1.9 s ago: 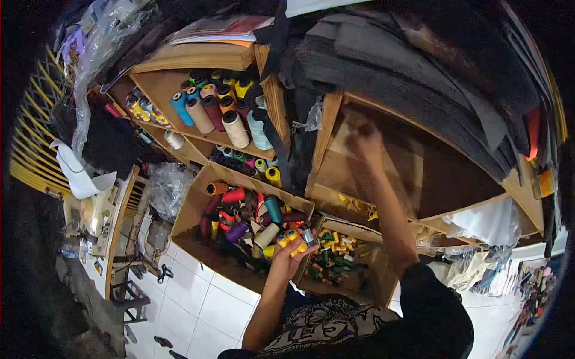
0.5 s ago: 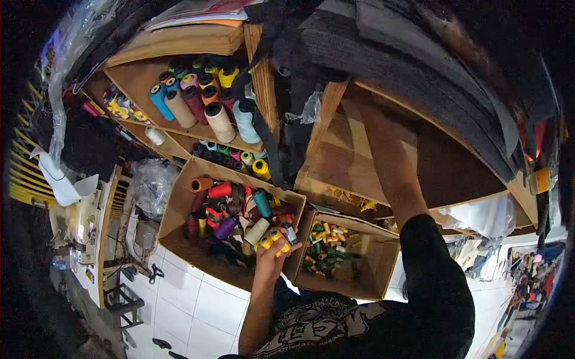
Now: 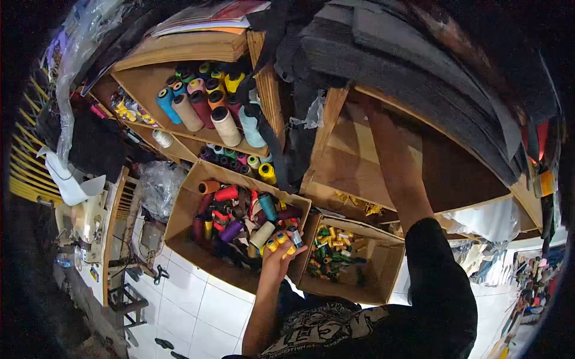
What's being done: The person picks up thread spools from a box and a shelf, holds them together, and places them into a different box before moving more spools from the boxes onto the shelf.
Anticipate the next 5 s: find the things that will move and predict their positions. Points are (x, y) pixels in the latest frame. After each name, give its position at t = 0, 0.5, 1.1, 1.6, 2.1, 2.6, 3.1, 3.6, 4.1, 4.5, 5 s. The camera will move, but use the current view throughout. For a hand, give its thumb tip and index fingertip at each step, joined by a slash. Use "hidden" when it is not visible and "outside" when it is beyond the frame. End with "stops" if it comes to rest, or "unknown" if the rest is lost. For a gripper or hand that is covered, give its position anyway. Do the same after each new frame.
dark blue thread spool with label: (296, 238) (299, 237) (325, 225) (322, 243) (319, 240) (321, 230) (327, 219) (329, 208) (292, 211) (266, 212) (266, 212)
small yellow thread spool: (286, 242) (292, 242) (320, 239) (315, 259) (311, 256) (310, 249) (310, 238) (318, 224) (320, 185) (324, 200) (257, 268)
small yellow thread spool: (275, 247) (281, 247) (306, 242) (303, 262) (298, 259) (296, 253) (296, 241) (305, 226) (314, 190) (319, 207) (253, 273)
left hand: (288, 240)/(290, 234) (295, 243)/(297, 236) (321, 240)/(325, 232) (318, 259)/(322, 250) (312, 257)/(318, 247) (310, 250)/(320, 238) (312, 240)/(316, 231) (323, 223)/(326, 216) (332, 187)/(330, 182) (330, 206)/(326, 199) (265, 271)/(263, 265)

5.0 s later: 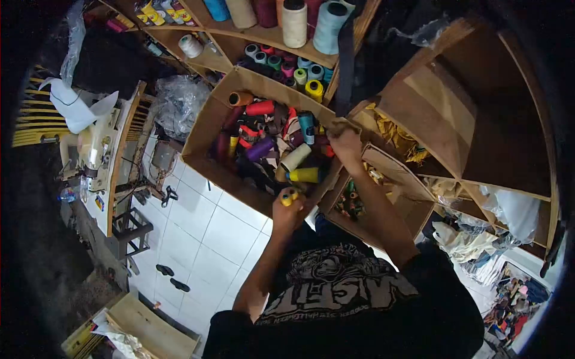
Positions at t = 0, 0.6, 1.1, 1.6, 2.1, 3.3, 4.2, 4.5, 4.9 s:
dark blue thread spool with label: (308, 133) (304, 135) (323, 165) (376, 194) (396, 201) (393, 201) (394, 210) (393, 213) (390, 219)
small yellow thread spool: (293, 195) (252, 193) (294, 176) (341, 207) (362, 211) (361, 204) (358, 211) (355, 208) (353, 209)
small yellow thread spool: (287, 200) (247, 200) (281, 187) (327, 222) (346, 224) (346, 210) (343, 214) (338, 213) (335, 213)
left hand: (302, 199)/(300, 191) (263, 197)/(261, 188) (316, 183)/(304, 165) (366, 212)/(352, 192) (386, 218)/(373, 196) (369, 200)/(369, 191) (373, 212)/(366, 195) (366, 208)/(359, 194) (362, 211)/(361, 193)
right hand: (326, 133)/(338, 134) (302, 128)/(308, 124) (331, 175)/(328, 152) (391, 203)/(395, 180) (408, 207)/(408, 187) (404, 200)/(404, 187) (387, 203)/(399, 186) (400, 206)/(401, 184) (390, 211)/(397, 182)

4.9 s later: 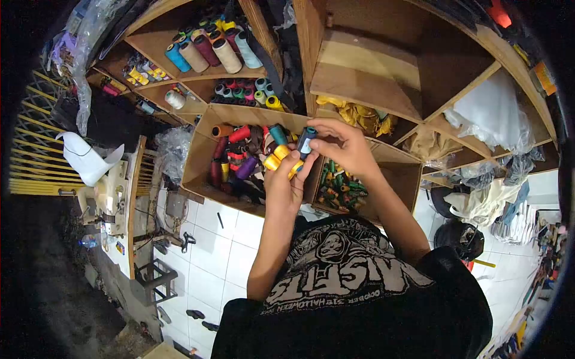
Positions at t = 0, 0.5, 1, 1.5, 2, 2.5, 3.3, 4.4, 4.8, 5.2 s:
dark blue thread spool with label: (305, 143) (313, 140) (326, 123) (341, 31) hidden hidden (337, 21) stops
small yellow thread spool: (288, 157) (296, 158) (297, 146) (279, 156) (272, 156) (282, 141) (329, 98) (345, 23) stops
small yellow thread spool: (274, 163) (282, 161) (289, 154) (270, 165) (264, 164) (274, 150) (301, 121) (295, 140) (321, 101) (334, 99)
left hand: (293, 154)/(293, 144) (299, 151)/(303, 147) (313, 146)/(309, 140) (288, 154)/(285, 150) (280, 152)/(278, 149) (290, 140)/(288, 133) (315, 115)/(317, 107) (298, 139)/(300, 132) (331, 107)/(320, 92) (336, 103)/(332, 94)
right hand: (314, 144)/(311, 120) (320, 146)/(309, 126) (330, 128)/(326, 115) (341, 32)/(343, 27) (338, 19)/(345, 17) (344, 28)/(346, 27) (334, 92)/(333, 85) (342, 21)/(346, 16) (332, 89)/(324, 81) (338, 88)/(334, 78)

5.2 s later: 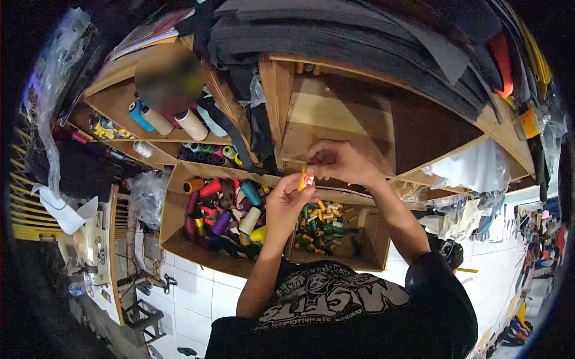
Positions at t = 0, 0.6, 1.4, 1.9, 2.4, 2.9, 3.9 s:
small yellow thread spool: (306, 181) (328, 75) (325, 70) stops
left hand: (310, 189)/(305, 176) (285, 208)/(275, 192) (275, 222)/(270, 211) (314, 233)/(315, 226) (307, 267)/(307, 261) (312, 271)/(312, 267) (308, 234)/(324, 229)
right hand: (311, 173)/(306, 157) (330, 75)/(334, 68) (344, 95)/(343, 93) (330, 238)/(326, 232) (318, 243)/(312, 229) (319, 243)/(313, 230) (309, 269)/(310, 249)

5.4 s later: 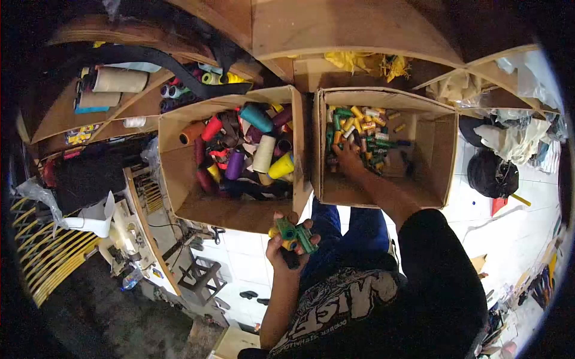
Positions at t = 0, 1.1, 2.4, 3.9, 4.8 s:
bunch of green and yellow thread spools: (292, 238) outside outside stops
left hand: (277, 239)/(279, 216) outside outside outside outside
right hand: (336, 165)/(335, 145) (355, 11)/outside outside unknown

